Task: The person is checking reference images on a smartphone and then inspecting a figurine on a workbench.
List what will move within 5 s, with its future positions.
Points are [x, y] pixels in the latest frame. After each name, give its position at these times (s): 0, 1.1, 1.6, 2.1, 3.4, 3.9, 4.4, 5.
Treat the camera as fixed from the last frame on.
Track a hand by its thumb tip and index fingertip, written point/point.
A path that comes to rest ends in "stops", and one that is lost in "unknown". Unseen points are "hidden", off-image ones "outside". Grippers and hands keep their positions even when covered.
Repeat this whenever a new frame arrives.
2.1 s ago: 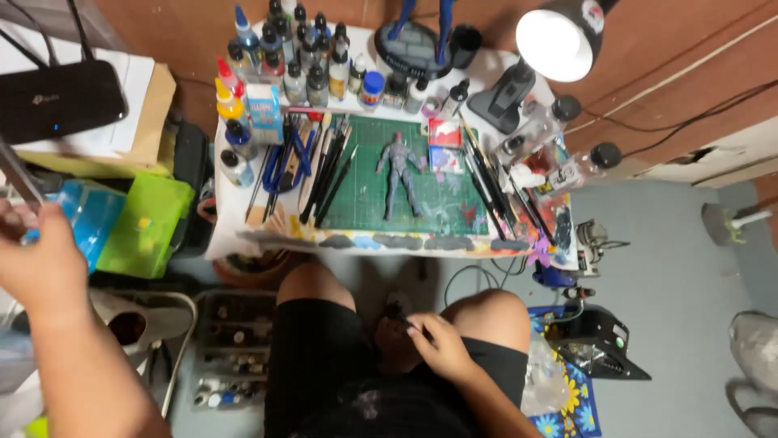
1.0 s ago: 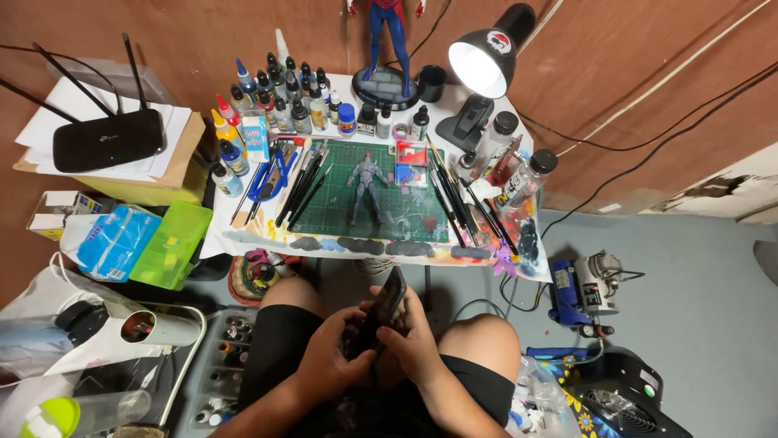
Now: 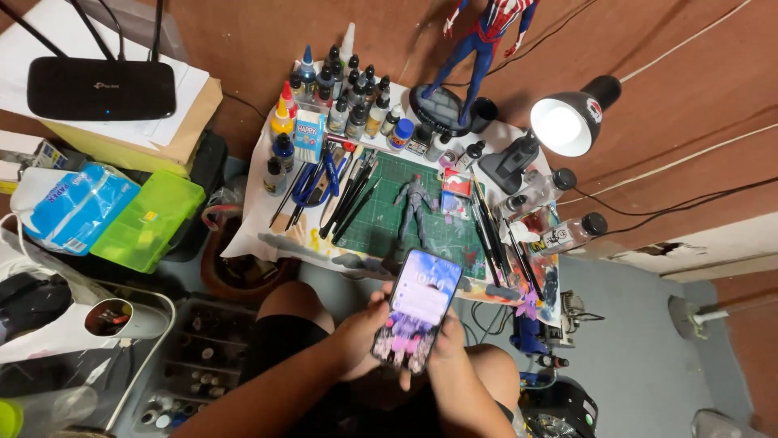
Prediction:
black smartphone: [417, 309] [418, 175] [421, 179] [420, 190] [398, 174] [399, 172] [396, 171] [391, 168]
red and blue Spider-Man figure: [491, 29] [491, 29] [491, 29] [491, 29] [490, 24] [486, 20] outside [533, 204]
left hand: [385, 302]/[426, 297] [394, 176]/[427, 193] [391, 176]/[423, 187] [390, 195]/[417, 193] [375, 183]/[408, 174] [376, 183]/[408, 172] [373, 181]/[405, 169] [372, 176]/[400, 169]
right hand: [448, 327]/[384, 287] [420, 223]/[439, 186] [408, 226]/[441, 184] [405, 228]/[437, 186] [464, 82]/[472, 75] [467, 78]/[467, 78] [478, 57]/[479, 59] [493, 257]/[498, 253]

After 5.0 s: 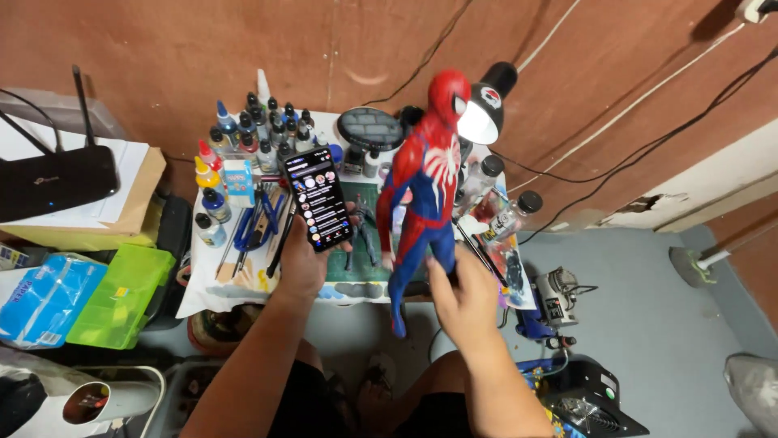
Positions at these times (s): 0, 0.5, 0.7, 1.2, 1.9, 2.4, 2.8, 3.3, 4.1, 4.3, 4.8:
red and blue Spider-Man figure: [428, 207] [500, 270] [503, 280] [495, 281] [489, 279] [473, 278] [466, 277] [460, 281] [460, 283] [468, 291] [467, 306]
right hand: [430, 261]/[435, 256] [474, 346]/[453, 331] [474, 353]/[455, 341] [467, 358]/[448, 343] [464, 356]/[447, 344] [452, 357]/[448, 345] [443, 357]/[452, 342] [440, 357]/[454, 346] [445, 359]/[465, 347] [474, 370]/[474, 358] [496, 381]/[473, 364]

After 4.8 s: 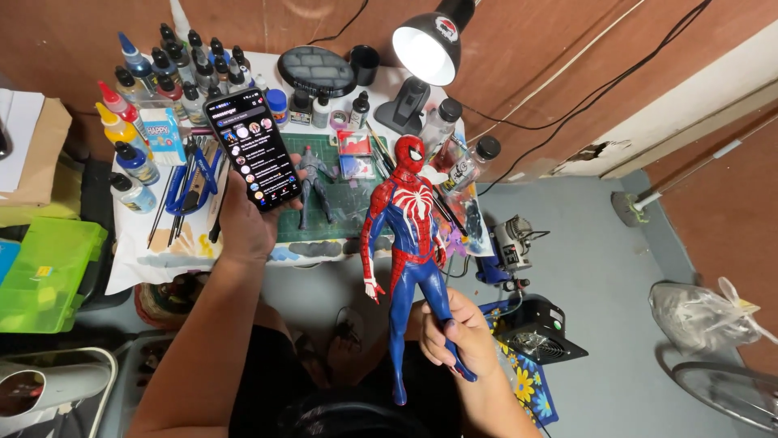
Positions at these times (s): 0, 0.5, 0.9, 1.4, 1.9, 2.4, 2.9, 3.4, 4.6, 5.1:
black smartphone: [254, 150] [255, 149] [255, 150] [255, 149] [263, 163] [269, 172] [286, 175] [295, 191] stops
red and blue Spider-Man figure: [412, 249] [404, 249] [398, 252] [397, 252] [417, 247] [408, 241] [400, 228] [337, 234] outside outside
left hand: [234, 170]/[266, 143] [235, 169]/[265, 142] [236, 168]/[267, 143] [236, 170]/[268, 144] [240, 175]/[274, 164] [251, 166]/[266, 178] [288, 169]/[288, 181] [268, 303]/[293, 285] outside outside
right hand: [450, 325]/[428, 311] [441, 326]/[420, 311] [433, 329]/[419, 313] [432, 327]/[429, 319] [443, 324]/[439, 316] [425, 315]/[421, 294] [415, 311]/[416, 289] [356, 322]/[359, 290] outside outside

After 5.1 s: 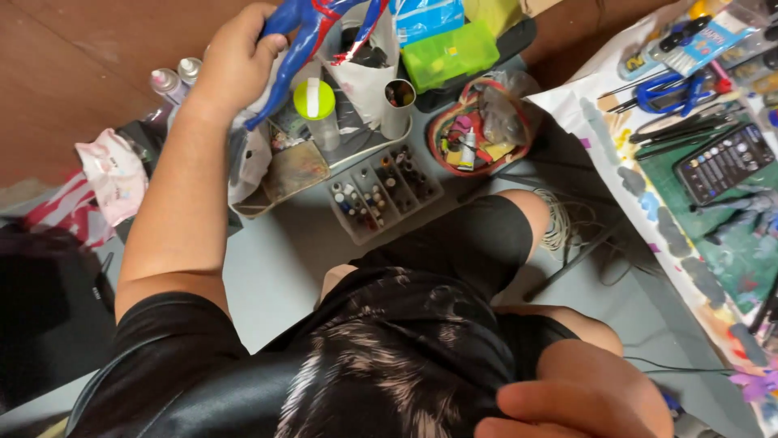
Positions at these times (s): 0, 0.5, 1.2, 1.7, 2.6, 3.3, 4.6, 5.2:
red and blue Spider-Man figure: [322, 12] [266, 29] [151, 114] [186, 116] hidden [99, 185] stops
left hand: [281, 38]/[283, 20] [235, 25]/[223, 24] [125, 117]/[122, 113] [162, 136]/[164, 124] unknown

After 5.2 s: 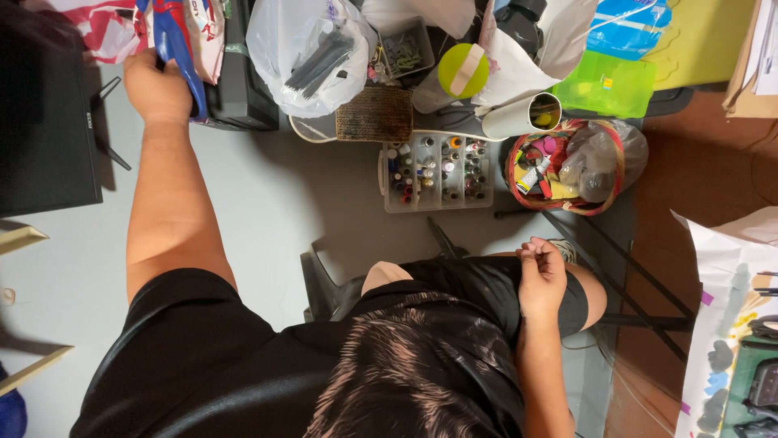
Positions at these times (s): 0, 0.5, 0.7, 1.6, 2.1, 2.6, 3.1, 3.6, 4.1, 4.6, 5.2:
red and blue Spider-Man figure: [168, 19] [171, 18] [169, 18] [171, 19] outside stops
left hand: [169, 65]/[172, 58] [174, 67]/[165, 53] [169, 68]/[171, 61] [175, 71]/[173, 58] [165, 25]/[157, 31] [440, 131]/[445, 136] [638, 365]/[639, 389] outside outside outside outside
right hand: [529, 251]/[533, 241] [530, 252]/[533, 242] [529, 251]/[532, 242] [530, 251]/[534, 241] [535, 254]/[541, 245] [608, 309]/[618, 300] [586, 387]/[589, 380] [555, 356]/[544, 352] [551, 356]/[544, 354] [554, 359]/[549, 358] [549, 356]/[539, 352]

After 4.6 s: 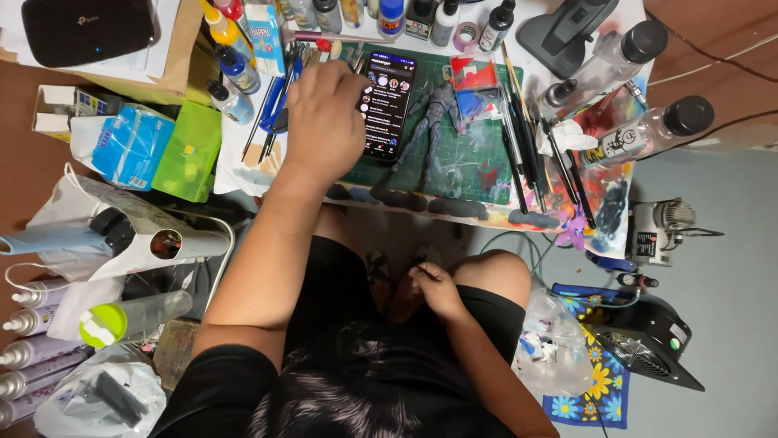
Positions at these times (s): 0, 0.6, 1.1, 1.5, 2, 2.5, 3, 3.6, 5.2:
black smartphone: [385, 106] [385, 106] [385, 106] [385, 106] [385, 106] [384, 108] [365, 158] [332, 240] [331, 259]
left hand: [345, 119]/[363, 91] [346, 150]/[347, 130] [359, 160]/[368, 150] [360, 167]/[380, 160] [392, 159]/[361, 120] [392, 156]/[359, 109] [373, 209]/[334, 160] [339, 279]/[298, 242] [317, 258]/[340, 254]
right hand: [414, 271]/[411, 276] [413, 273]/[408, 280] [413, 274]/[408, 280] [414, 275]/[408, 280] [413, 275]/[408, 280] [411, 274]/[407, 279] [391, 269]/[393, 266] [349, 248]/[342, 224] [439, 273]/[410, 305]

